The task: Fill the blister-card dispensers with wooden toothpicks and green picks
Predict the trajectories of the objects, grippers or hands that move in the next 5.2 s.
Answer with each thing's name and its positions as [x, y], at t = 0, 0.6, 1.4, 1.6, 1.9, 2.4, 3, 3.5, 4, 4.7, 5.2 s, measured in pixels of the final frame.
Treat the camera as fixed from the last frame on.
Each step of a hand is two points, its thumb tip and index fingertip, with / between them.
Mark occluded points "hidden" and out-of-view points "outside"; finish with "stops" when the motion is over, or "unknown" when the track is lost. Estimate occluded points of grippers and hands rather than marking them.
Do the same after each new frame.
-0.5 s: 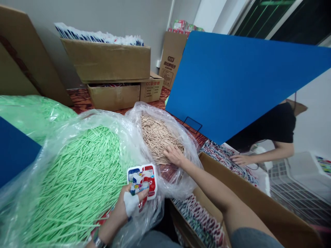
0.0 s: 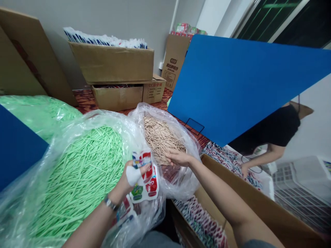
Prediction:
printed soda-can pouch: [142, 163] [136, 171] [132, 182] [131, 181] [136, 176] [132, 177] [124, 179] [119, 200] [132, 208] [132, 217] [140, 212]
bunch of tan wooden toothpicks: hidden hidden [163, 152] [166, 150] [163, 144] [145, 158] hidden hidden hidden hidden hidden
left hand: [151, 166]/[150, 165] [146, 173]/[145, 172] [140, 185]/[137, 184] [140, 184]/[137, 183] [141, 183]/[139, 179] [137, 182]/[135, 181] [128, 182]/[124, 180] [125, 200]/[123, 208] [133, 222]/[121, 231] [130, 233]/[123, 242] [139, 232]/[130, 237]
right hand: [164, 153]/[167, 159] [161, 157]/[159, 160] [160, 151]/[161, 152] [162, 147]/[162, 152] [162, 143]/[159, 145] [140, 161]/[135, 160] [133, 171]/[125, 167] [119, 199]/[129, 196] [117, 169]/[119, 168] [129, 166]/[128, 166] [126, 169]/[126, 168]

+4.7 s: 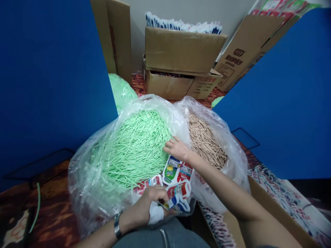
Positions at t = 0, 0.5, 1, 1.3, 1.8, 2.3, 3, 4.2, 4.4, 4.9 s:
printed soda-can pouch: [176, 196] [180, 195] [178, 190] [173, 181] [165, 166] [158, 150] [156, 144] [157, 146] stops
bunch of green picks: hidden hidden [163, 138] [164, 144] [178, 125] [189, 127] [168, 136] hidden hidden hidden
left hand: [175, 208]/[167, 210] [179, 211]/[170, 210] [176, 204]/[165, 202] [171, 195]/[159, 196] [164, 175]/[155, 179] [158, 162]/[153, 165] [154, 157]/[155, 159] [155, 152]/[147, 146] [154, 150]/[149, 149] [156, 153]/[151, 145]
right hand: [168, 150]/[166, 150] [165, 152]/[164, 151] [165, 141]/[162, 141] [160, 137]/[158, 138] [176, 122]/[172, 125] [182, 130]/[174, 133] [164, 138]/[157, 136] [168, 139]/[165, 139] [166, 141]/[164, 141] [167, 143]/[165, 143]

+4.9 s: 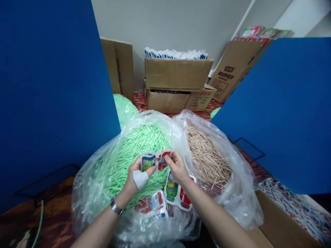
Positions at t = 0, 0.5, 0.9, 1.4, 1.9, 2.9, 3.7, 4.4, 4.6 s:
printed soda-can pouch: [156, 161] [158, 165] [159, 174] [160, 170] [160, 171] [158, 181] [153, 190] [159, 183] [161, 176]
left hand: [156, 166]/[151, 158] [150, 172]/[147, 176] [156, 181]/[153, 166] [156, 177]/[152, 171] [158, 185]/[152, 166] [155, 189]/[157, 174] [152, 190]/[158, 183] [151, 185]/[154, 180] [153, 176]/[155, 176]
right hand: [166, 156]/[164, 156] [165, 163]/[165, 160] [170, 168]/[170, 165] [168, 170]/[168, 167] [170, 171]/[169, 169] [170, 177]/[170, 175] [158, 191]/[148, 195] [168, 184]/[165, 180] [171, 179]/[168, 169]

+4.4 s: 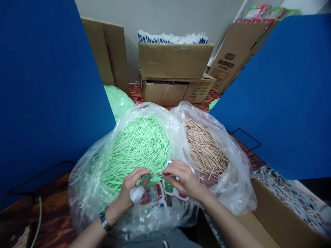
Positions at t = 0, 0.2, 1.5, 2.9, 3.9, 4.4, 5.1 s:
printed soda-can pouch: [157, 177] [159, 170] [139, 121] stops
printed soda-can pouch: [178, 184] [178, 184] [177, 178] [169, 183] [171, 186] [172, 188] [170, 181]
left hand: [149, 179]/[152, 174] [151, 170]/[153, 170] [156, 141]/[153, 131] [178, 187]/[174, 185] [182, 192]/[179, 192] [182, 194]/[180, 192] [179, 181]/[175, 180]
right hand: [166, 178]/[163, 174] [169, 173]/[166, 163] [184, 163]/[184, 163] [201, 154]/[204, 142] [198, 147]/[197, 144] [206, 137]/[205, 138] [206, 138]/[202, 141]

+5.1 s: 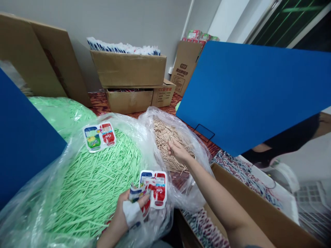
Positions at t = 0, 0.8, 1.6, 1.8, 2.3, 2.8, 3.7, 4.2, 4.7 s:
printed soda-can pouch: [142, 195] [139, 178] [162, 157] [164, 154] [156, 156] [136, 169] [125, 190] [120, 178] [106, 177]
printed soda-can pouch: [154, 189] [154, 189] [154, 189] [154, 189] [154, 189] [153, 189] [146, 198] stops
bunch of tan wooden toothpicks: [171, 143] [159, 152] [172, 151] hidden hidden hidden hidden hidden hidden
left hand: [148, 194]/[146, 193] [142, 179]/[139, 187] [163, 160]/[158, 166] [166, 158]/[161, 162] [160, 162]/[156, 163] [141, 173]/[136, 174] [130, 194]/[124, 198] [113, 185]/[115, 184] [103, 188]/[95, 196]
right hand: [168, 141]/[167, 144] [155, 154]/[150, 156] [178, 150]/[172, 143] [178, 147]/[170, 143] [167, 154]/[163, 146] [155, 199]/[152, 198] [139, 185]/[132, 177] [131, 177]/[128, 156] [109, 180]/[106, 171]

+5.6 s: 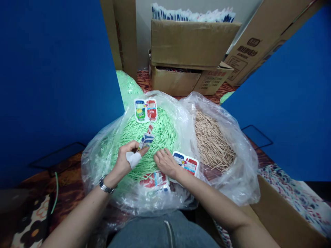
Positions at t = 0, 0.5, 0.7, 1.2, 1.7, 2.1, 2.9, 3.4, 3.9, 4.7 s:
printed soda-can pouch: [147, 138] [139, 132] [139, 134] [151, 142] [154, 143] [155, 142] [156, 145] [160, 144] [160, 142] [146, 112]
bunch of green picks: hidden [163, 136] [168, 145] [188, 120] [185, 122] [177, 132] hidden hidden hidden hidden
left hand: [146, 150]/[138, 154] [142, 143]/[133, 149] [143, 144]/[137, 149] [152, 153]/[146, 157] [153, 154]/[149, 159] [154, 153]/[151, 158] [157, 151]/[154, 155] [155, 148]/[155, 145] [158, 148]/[155, 141] [145, 102]/[138, 98]
right hand: [157, 160]/[156, 160] [161, 139]/[161, 141] [163, 134]/[163, 140] [183, 117]/[179, 121] [177, 123]/[173, 128] [171, 133]/[164, 136] [163, 143]/[156, 132] [171, 133]/[168, 134] [172, 135]/[169, 136] [191, 158]/[192, 159]

